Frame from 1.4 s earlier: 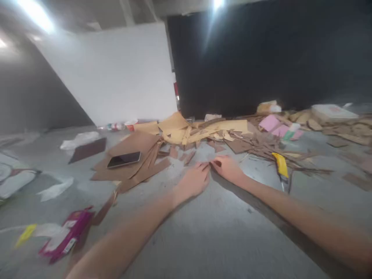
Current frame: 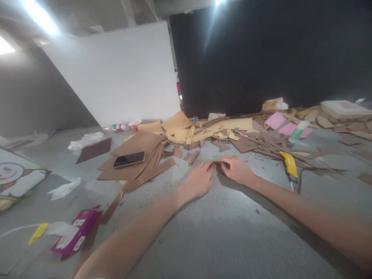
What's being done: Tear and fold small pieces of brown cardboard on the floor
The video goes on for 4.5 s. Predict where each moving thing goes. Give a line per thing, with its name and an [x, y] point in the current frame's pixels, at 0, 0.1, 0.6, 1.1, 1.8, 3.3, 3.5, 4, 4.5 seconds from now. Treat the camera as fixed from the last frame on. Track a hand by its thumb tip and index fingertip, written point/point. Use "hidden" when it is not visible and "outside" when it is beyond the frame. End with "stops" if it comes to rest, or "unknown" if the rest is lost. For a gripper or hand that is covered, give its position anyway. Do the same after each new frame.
left hand: [214, 175]/[219, 168] [214, 175]/[218, 168] [214, 175]/[217, 168] [212, 173]/[217, 167] [211, 173]/[217, 169] [211, 173]/[214, 171] [211, 173]/[215, 171] [211, 173]/[213, 171] [205, 170]/[215, 162]

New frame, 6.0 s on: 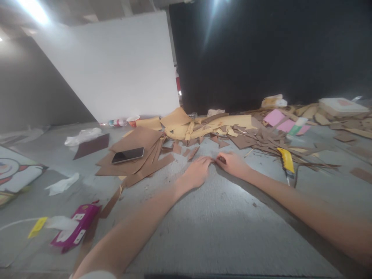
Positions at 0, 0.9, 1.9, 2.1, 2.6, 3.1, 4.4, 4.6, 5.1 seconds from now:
left hand: [206, 167]/[215, 163] [209, 169]/[216, 164] [208, 168]/[215, 165] [209, 168]/[216, 165] [209, 167]/[215, 166] [209, 167]/[216, 166] [207, 166]/[215, 161] [203, 163]/[209, 155] [206, 164]/[212, 160]

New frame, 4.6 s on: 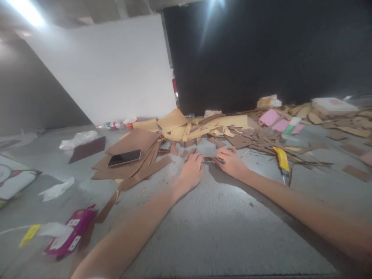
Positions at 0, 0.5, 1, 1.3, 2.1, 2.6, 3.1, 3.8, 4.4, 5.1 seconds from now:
left hand: [200, 164]/[206, 156] [203, 165]/[209, 161] [204, 166]/[209, 162] [205, 167]/[211, 162] [206, 167]/[212, 164] [207, 169]/[214, 165] [207, 169]/[213, 164] [205, 169]/[211, 162] [206, 168]/[213, 164] [205, 170]/[213, 165]
right hand: [214, 158]/[215, 161] [213, 161]/[212, 163] [212, 161]/[211, 164] [211, 159]/[213, 163] [211, 157]/[217, 162] [211, 157]/[217, 162] [213, 160]/[218, 169] [214, 165]/[220, 173] [215, 156]/[217, 164] [213, 157]/[217, 162]

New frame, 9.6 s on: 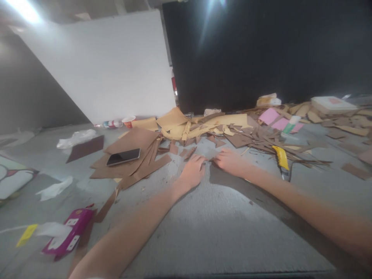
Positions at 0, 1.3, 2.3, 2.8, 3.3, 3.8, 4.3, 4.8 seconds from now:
left hand: [201, 165]/[209, 162] [206, 160]/[205, 167] stops
right hand: [217, 163]/[217, 165] [209, 162]/[211, 167] [210, 161]/[213, 166] [210, 160]/[209, 161] [211, 160]/[211, 162] [210, 161]/[209, 161] stops

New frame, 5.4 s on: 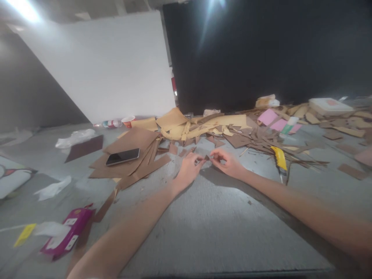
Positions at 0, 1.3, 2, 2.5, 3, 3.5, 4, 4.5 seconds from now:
right hand: [211, 160]/[210, 157] [213, 162]/[207, 163] [211, 164]/[203, 163] [215, 159]/[210, 160] stops

